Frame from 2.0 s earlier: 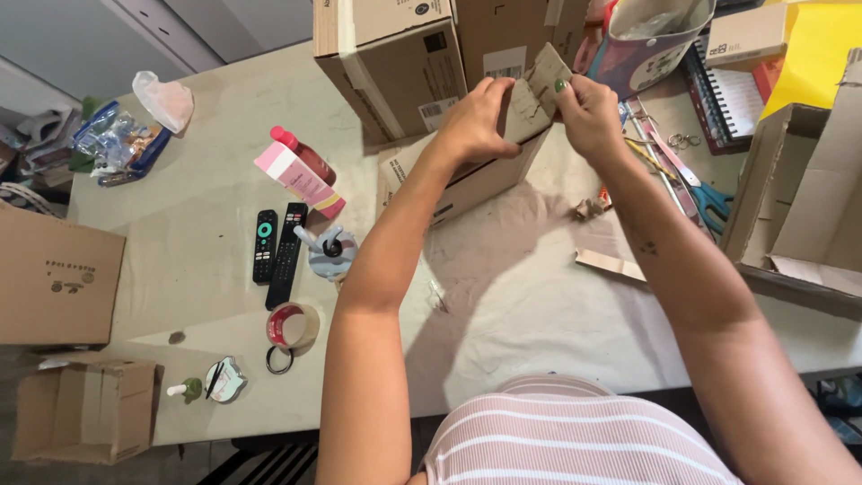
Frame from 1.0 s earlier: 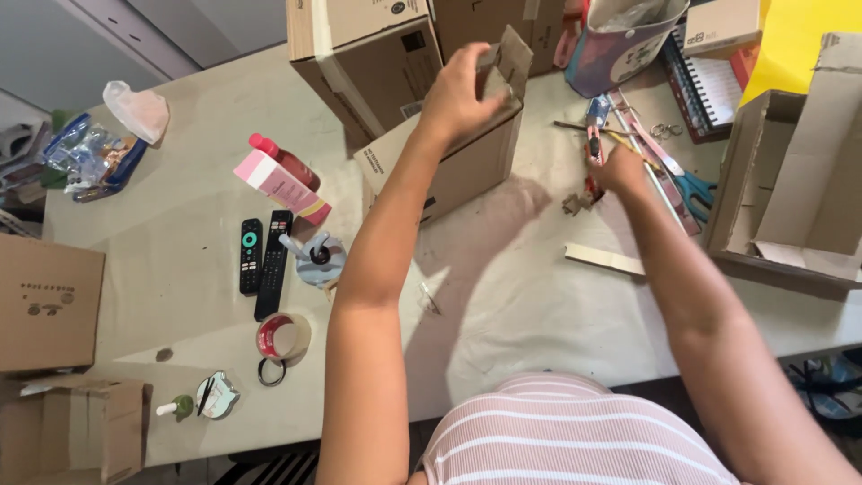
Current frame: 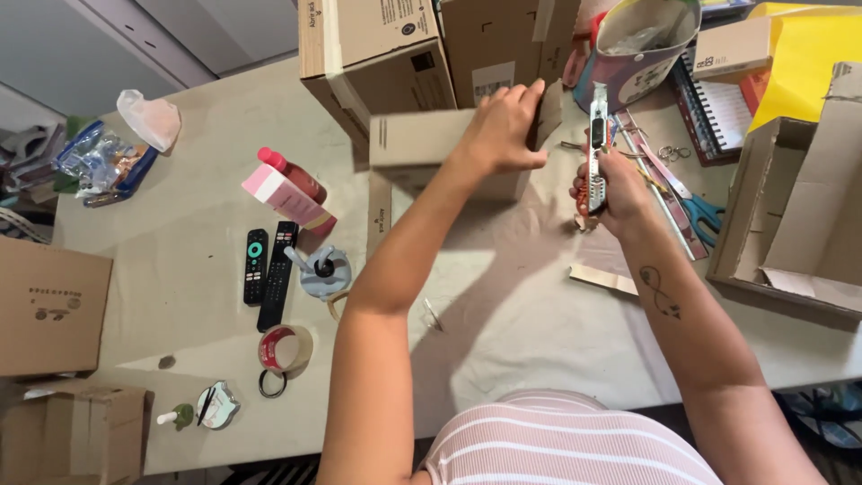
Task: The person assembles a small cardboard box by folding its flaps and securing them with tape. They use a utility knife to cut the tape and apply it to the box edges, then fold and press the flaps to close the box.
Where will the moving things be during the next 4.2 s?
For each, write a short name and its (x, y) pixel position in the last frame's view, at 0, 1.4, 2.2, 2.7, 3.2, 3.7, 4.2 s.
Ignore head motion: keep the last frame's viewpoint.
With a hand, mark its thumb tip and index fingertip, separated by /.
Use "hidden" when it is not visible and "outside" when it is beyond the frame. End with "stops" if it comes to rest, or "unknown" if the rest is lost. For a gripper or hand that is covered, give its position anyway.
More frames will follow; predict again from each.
small brown cardboard box: (447, 155) (449, 131) (453, 130) (480, 137) (474, 147) (465, 152) (465, 150)
orange utility knife: (595, 155) (563, 170) (590, 188) (633, 127) (586, 164) (566, 165) (566, 161)
left hand: (546, 157)/(541, 83) (516, 74)/(507, 94) (518, 76)/(503, 97) (532, 94)/(507, 107) (539, 133)/(495, 140) (517, 126)/(498, 147) (523, 123)/(491, 139)
right hand: (598, 152)/(584, 150) (561, 163)/(557, 118) (584, 185)/(589, 131) (629, 152)/(635, 146) (570, 173)/(589, 155) (553, 175)/(569, 153) (552, 169)/(570, 150)

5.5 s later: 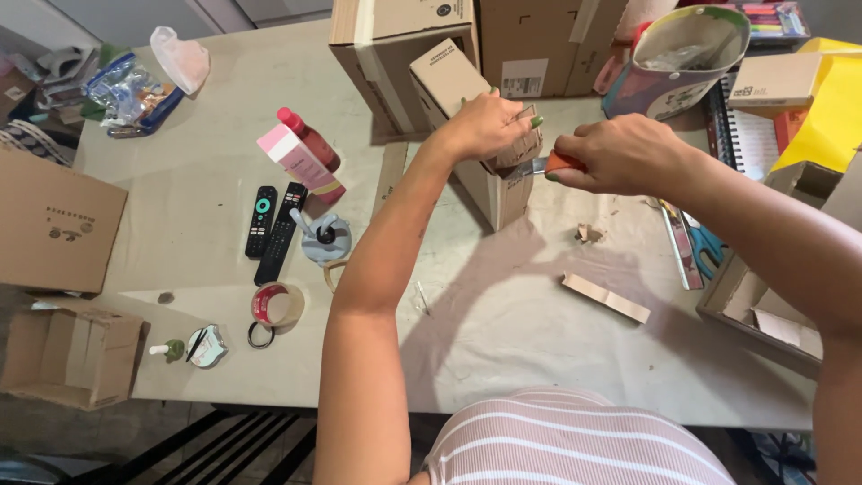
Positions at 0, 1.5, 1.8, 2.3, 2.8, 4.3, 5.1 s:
small brown cardboard box: (473, 133) (475, 130) (479, 125) (483, 125) (489, 124) (476, 124) (495, 120)
orange utility knife: (566, 162) (571, 156) (591, 139) (612, 121) (638, 170) (602, 223) (602, 223)
small cardboard flap piece: hidden hidden hidden hidden hidden (513, 134) (628, 123)
left hand: (532, 118)/(498, 130) (523, 140)/(523, 98) (532, 130)/(529, 91) (535, 128)/(530, 92) (530, 126)/(529, 80) (518, 170)/(513, 103) (548, 159)/(547, 87)
right hand: (553, 173)/(577, 158) (559, 164)/(584, 144) (578, 153)/(606, 135) (603, 131)/(629, 115) (626, 169)/(644, 196) (513, 149)/(510, 143) (622, 136)/(654, 100)

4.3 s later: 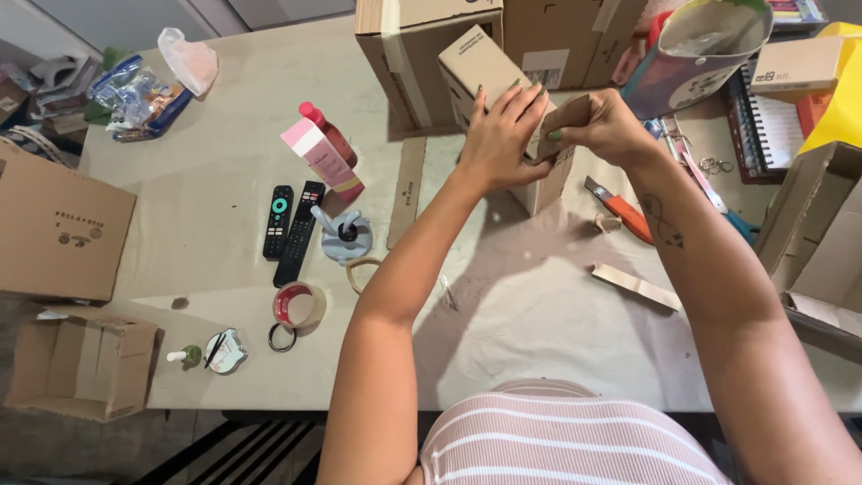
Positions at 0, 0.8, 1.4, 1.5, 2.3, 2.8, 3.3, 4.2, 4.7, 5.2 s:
short cardboard strip with tape on it: (636, 287) (636, 287) (625, 279) (634, 269) (605, 206) (611, 207) (655, 202) (700, 222) (708, 213) (692, 232)
piece of masking tape: hidden hidden hidden hidden (598, 199) (601, 197) (573, 176) (555, 200) (582, 215) (586, 211)
small cardboard flap piece: (568, 121) (664, 110) (609, 174) stops
left hand: (549, 164)/(545, 96) (580, 152)/(579, 80) (542, 186)/(529, 155) (534, 207)/(534, 192) (549, 188)/(544, 177) (555, 177)/(554, 183) (517, 153)/(519, 157) (548, 190)/(482, 159) (593, 228)/(591, 210) (584, 215)/(580, 217)
right hand: (550, 141)/(547, 136) (653, 127)/(683, 90) (611, 293)/(630, 265) (620, 277)/(634, 258) (620, 224)/(643, 195) (598, 210)/(625, 187) (643, 206)/(649, 179) (596, 200)/(595, 197) (592, 216)/(596, 208) (591, 216)/(593, 212)

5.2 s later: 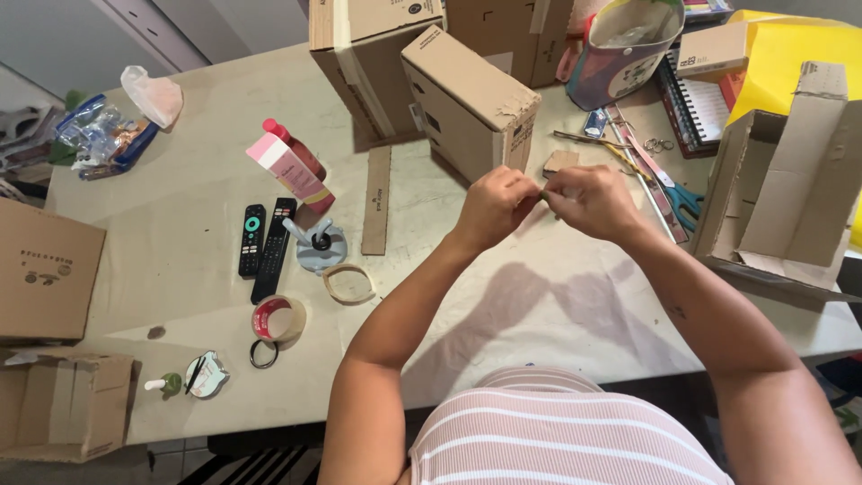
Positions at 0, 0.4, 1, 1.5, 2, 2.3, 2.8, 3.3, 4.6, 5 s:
short cardboard strip with tape on it: (633, 197) (624, 226) (615, 256) (622, 240) stops
piece of masking tape: (540, 193) (493, 209) (489, 185) (536, 139) (518, 120) (516, 114) (510, 117) (497, 126) stops
left hand: (538, 196)/(535, 198) (497, 185)/(499, 174) (501, 177)/(473, 103) (511, 168)/(518, 162) (504, 141)/(491, 153) (502, 138)/(490, 147) (497, 137)/(478, 147) (493, 141)/(476, 127) (485, 140)/(463, 129) (493, 128)/(492, 120)
right hand: (546, 197)/(547, 193) (546, 216)/(546, 210) (537, 264)/(532, 221) (570, 117)/(570, 109) (531, 103)/(544, 80) (532, 102)/(551, 88) (514, 123)/(513, 87) (492, 133)/(490, 113) (499, 130)/(498, 110) (497, 129)/(496, 108)

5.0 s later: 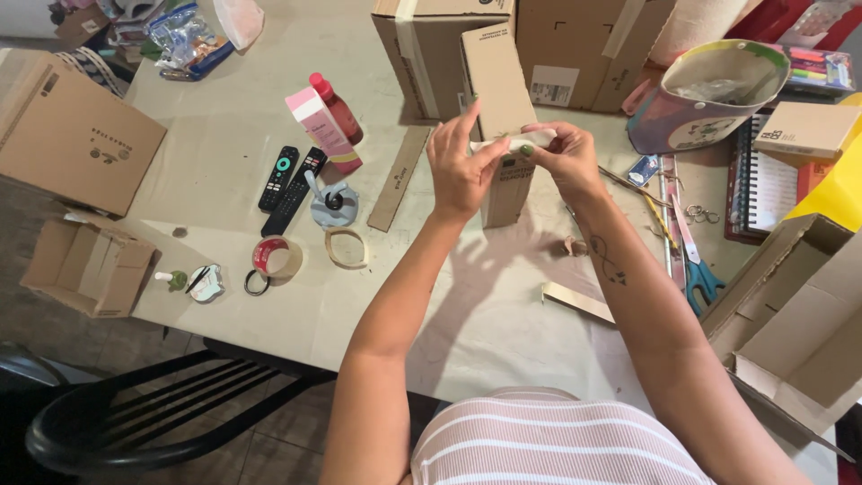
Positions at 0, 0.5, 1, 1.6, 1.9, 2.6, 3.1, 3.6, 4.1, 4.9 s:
left hand: (506, 148)/(508, 140) (503, 152)/(505, 144) (518, 151)/(513, 148) (516, 156)/(507, 138) (508, 156)/(496, 127) (509, 155)/(496, 126) (511, 157)/(499, 127) (511, 160)/(501, 127) (493, 154)/(473, 139) (484, 164)/(468, 155)
right hand: (516, 148)/(523, 126) (538, 136)/(539, 111) (541, 137)/(539, 112) (538, 145)/(569, 130) (534, 157)/(541, 143) (533, 140)/(536, 148) (543, 137)/(539, 151) (530, 153)/(534, 153) (527, 149)/(540, 110) (511, 160)/(520, 137)

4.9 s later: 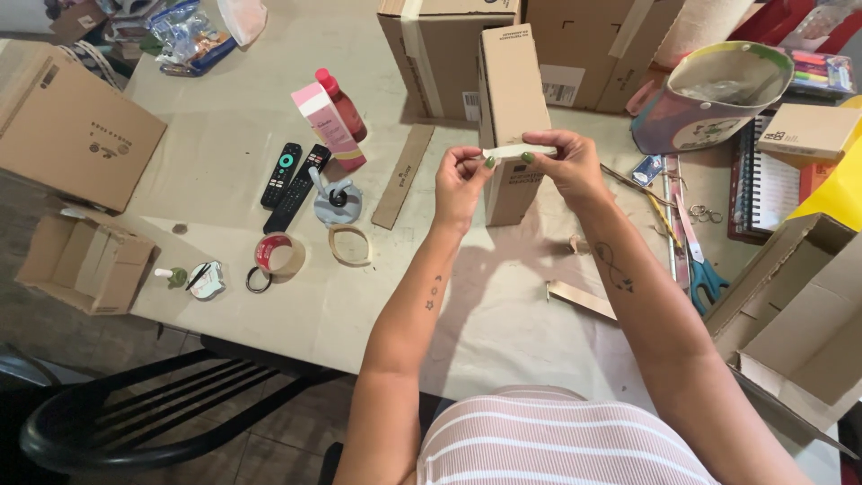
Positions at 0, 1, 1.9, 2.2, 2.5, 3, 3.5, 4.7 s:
small brown cardboard box: (515, 121) (513, 120) (515, 119) (518, 122) (522, 122) (515, 122) (525, 163) (481, 200)
piece of masking tape: (513, 152) (514, 153) (516, 152) (517, 152) (520, 152) (516, 151) (467, 143) hidden
left hand: (494, 161)/(477, 152) (500, 164)/(477, 144) (495, 160)/(486, 137) (503, 159)/(490, 134) (507, 160)/(493, 140) (495, 170)/(485, 144) (496, 170)/(435, 135) (444, 177)/(438, 141)
right hand: (520, 158)/(528, 135) (510, 159)/(518, 137) (514, 159)/(522, 136) (516, 160)/(523, 138) (517, 162)/(525, 141) (522, 176)/(546, 112) (510, 186)/(500, 125) (569, 150)/(573, 152)

